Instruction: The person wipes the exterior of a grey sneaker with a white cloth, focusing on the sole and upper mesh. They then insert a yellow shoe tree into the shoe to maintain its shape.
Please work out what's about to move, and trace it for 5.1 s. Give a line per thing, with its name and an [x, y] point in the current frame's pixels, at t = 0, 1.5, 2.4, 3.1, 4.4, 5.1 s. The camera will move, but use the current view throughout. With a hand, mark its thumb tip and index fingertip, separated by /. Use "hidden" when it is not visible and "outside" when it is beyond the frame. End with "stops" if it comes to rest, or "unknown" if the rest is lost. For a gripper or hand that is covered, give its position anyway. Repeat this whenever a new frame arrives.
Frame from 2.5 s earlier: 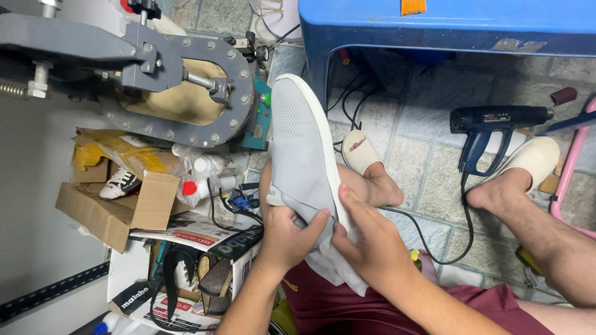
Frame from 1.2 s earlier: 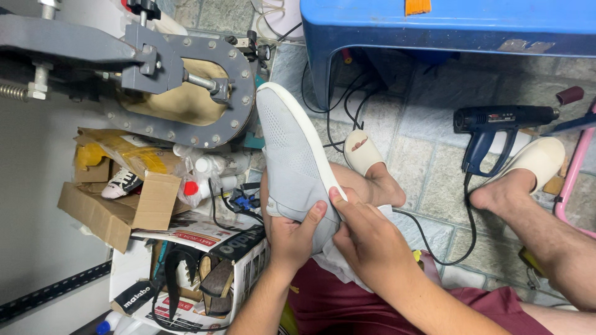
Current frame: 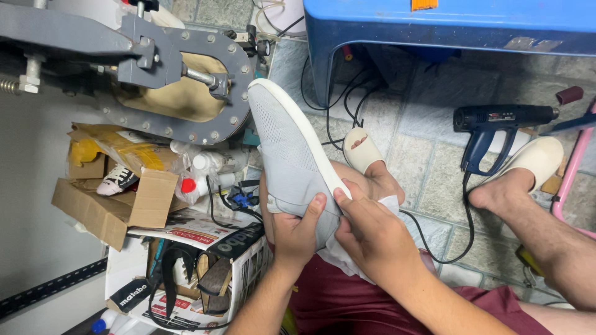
grey sneaker with white sole: [296, 163] [296, 165] [295, 166] [293, 163] [351, 157] [357, 162]
thin white cloth: [346, 255] [350, 253] [349, 252] [347, 253] [343, 273] [367, 266]
left hand: [318, 198]/[310, 180] [326, 201]/[328, 198] [332, 204]/[331, 200] [327, 203]/[328, 196] [312, 205]/[314, 193] [344, 215]/[348, 210]
right hand: [341, 226]/[337, 191] [348, 220]/[341, 200] [344, 217]/[340, 198] [341, 214]/[337, 193] [353, 208]/[366, 179] [369, 200]/[388, 168]

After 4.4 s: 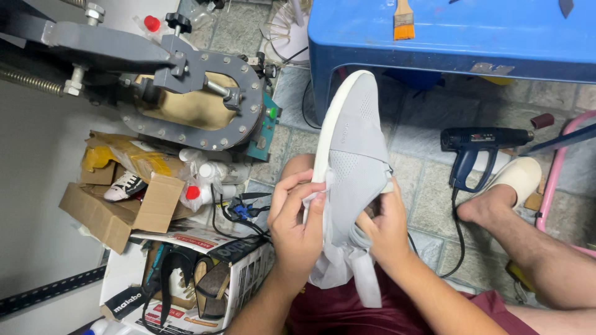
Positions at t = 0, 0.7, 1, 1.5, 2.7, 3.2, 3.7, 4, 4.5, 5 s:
grey sneaker with white sole: [352, 160] [358, 163] [349, 160] [343, 165] [344, 166] [342, 167] [345, 169] [344, 167] [342, 161] [337, 165]
thin white cloth: [343, 262] [365, 252] [352, 257] [341, 263] [331, 265] [329, 267] [330, 268] [331, 268] [340, 267] [347, 262]
left hand: [318, 198]/[320, 188] [346, 206]/[349, 201] [333, 213]/[334, 204] [325, 201]/[322, 194] [314, 198]/[313, 186] [313, 197]/[311, 184] [313, 196]/[311, 186] [316, 197]/[313, 187] [329, 216]/[318, 194] [317, 207]/[319, 200]
right hand: [352, 208]/[365, 182] [367, 197]/[384, 171] [347, 190]/[349, 176] [339, 200]/[337, 180] [335, 210]/[332, 191] [333, 210]/[348, 198] [332, 214]/[355, 213] [335, 213]/[356, 212] [340, 220]/[357, 198] [338, 203]/[351, 172]

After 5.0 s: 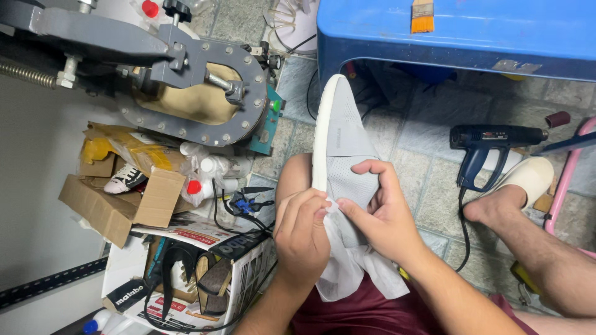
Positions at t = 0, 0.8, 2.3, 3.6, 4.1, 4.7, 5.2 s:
grey sneaker with white sole: [343, 162] [352, 164] [351, 163] [348, 161] [353, 166] [353, 165] [358, 165]
thin white cloth: [352, 265] [348, 265] [338, 267] [339, 269] [345, 271] [344, 272] [351, 270]
left hand: [321, 207]/[324, 200] [316, 196]/[317, 178] [318, 201]/[317, 180] [319, 193]/[318, 179] [327, 225]/[315, 191] [320, 220]/[309, 196] [317, 227]/[317, 199]
right hand: [343, 202]/[358, 169] [342, 201]/[358, 169] [334, 209]/[360, 180] [338, 234]/[354, 178] [338, 233]/[355, 183] [336, 231]/[345, 178] [338, 234]/[351, 176]

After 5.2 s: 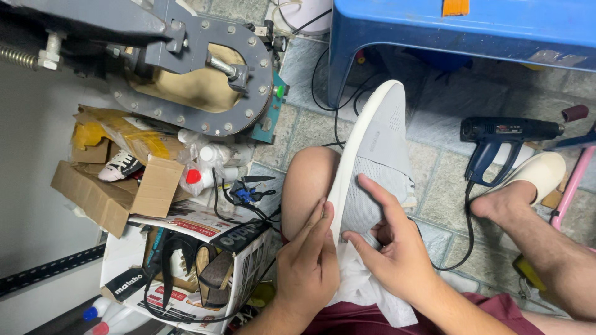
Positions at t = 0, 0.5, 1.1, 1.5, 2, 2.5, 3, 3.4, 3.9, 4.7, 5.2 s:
grey sneaker with white sole: [372, 167] [373, 170] [376, 159] [380, 136] [378, 139] [361, 146] [322, 142] [290, 159] [285, 165] [281, 169] [280, 170]
thin white cloth: [363, 281] [366, 281] [362, 272] [359, 256] [363, 258] [345, 257] [354, 259] [353, 251] [359, 245] [347, 262] [346, 264]
left hand: [326, 234]/[328, 204] [332, 231]/[330, 203] [339, 223]/[330, 193] [326, 209]/[325, 179] [335, 213]/[325, 181] [328, 206]/[314, 164] [314, 237]/[303, 207] [332, 208]/[327, 221] [321, 204]/[324, 220] [334, 224]/[327, 218] [338, 223]/[333, 222]
right hand: [349, 240]/[364, 179] [350, 238]/[370, 176] [360, 230]/[387, 171] [351, 215]/[381, 160] [352, 216]/[376, 167] [346, 223]/[359, 160] [354, 242]/[359, 217] [349, 244]/[346, 236] [362, 255]/[373, 258] [350, 238]/[361, 194] [356, 235]/[359, 197]

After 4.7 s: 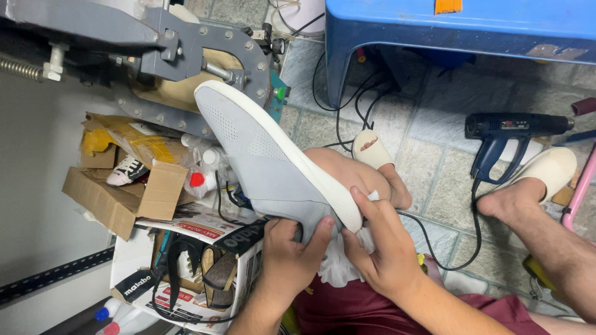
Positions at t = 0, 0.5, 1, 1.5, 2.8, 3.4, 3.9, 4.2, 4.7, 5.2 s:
grey sneaker with white sole: [277, 167] [274, 169] [275, 169] [274, 170] [277, 169] [280, 169] [282, 166] [278, 167] [329, 183] [371, 196]
thin white cloth: [343, 259] [342, 261] [342, 262] [342, 263] [347, 243] [345, 246] [354, 246] [348, 241] [404, 218] [455, 214]
left hand: [330, 221]/[323, 216] [334, 220]/[329, 220] [338, 219]/[332, 225] [337, 219]/[333, 225] [315, 203]/[322, 200] [322, 208]/[325, 209] [320, 204]/[324, 207] [323, 202]/[329, 198] [340, 221]/[372, 159] [390, 203]/[396, 165]
right hand: [347, 235]/[356, 191] [352, 232]/[354, 194] [352, 234]/[349, 199] [351, 233]/[346, 200] [347, 224]/[345, 191] [349, 235]/[340, 204] [356, 217]/[362, 185] [348, 213]/[352, 191] [393, 195]/[396, 170] [477, 198]/[502, 187]

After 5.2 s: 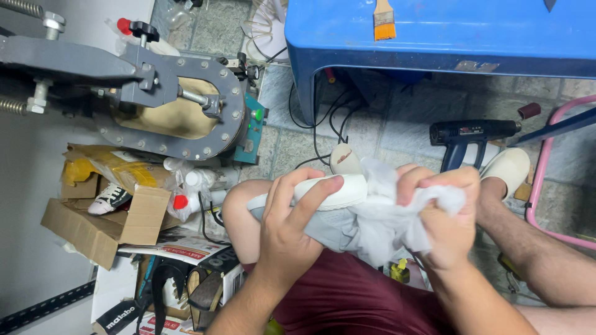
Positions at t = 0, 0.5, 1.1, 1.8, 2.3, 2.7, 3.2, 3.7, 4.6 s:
grey sneaker with white sole: [321, 207] [335, 217] [375, 239] [378, 217] [381, 216] [373, 221] [349, 222] [345, 225] [343, 223]
thin white cloth: [396, 216] [522, 204] [462, 122] stops
left hand: [340, 212]/[337, 178] [337, 215]/[314, 169] [339, 210]/[324, 190] [396, 242]/[396, 229] [408, 244]/[408, 234] [406, 256]/[415, 247] [375, 257]/[383, 247] [364, 257]/[378, 250] [366, 258]/[379, 255]
right hand: [412, 201]/[428, 189] [505, 189]/[514, 157] [412, 217]/[385, 174] [422, 240]/[399, 194] [417, 242]/[416, 197] [432, 247]/[437, 216] [414, 241]/[406, 213] [399, 248]/[403, 226] [412, 238]/[411, 220]

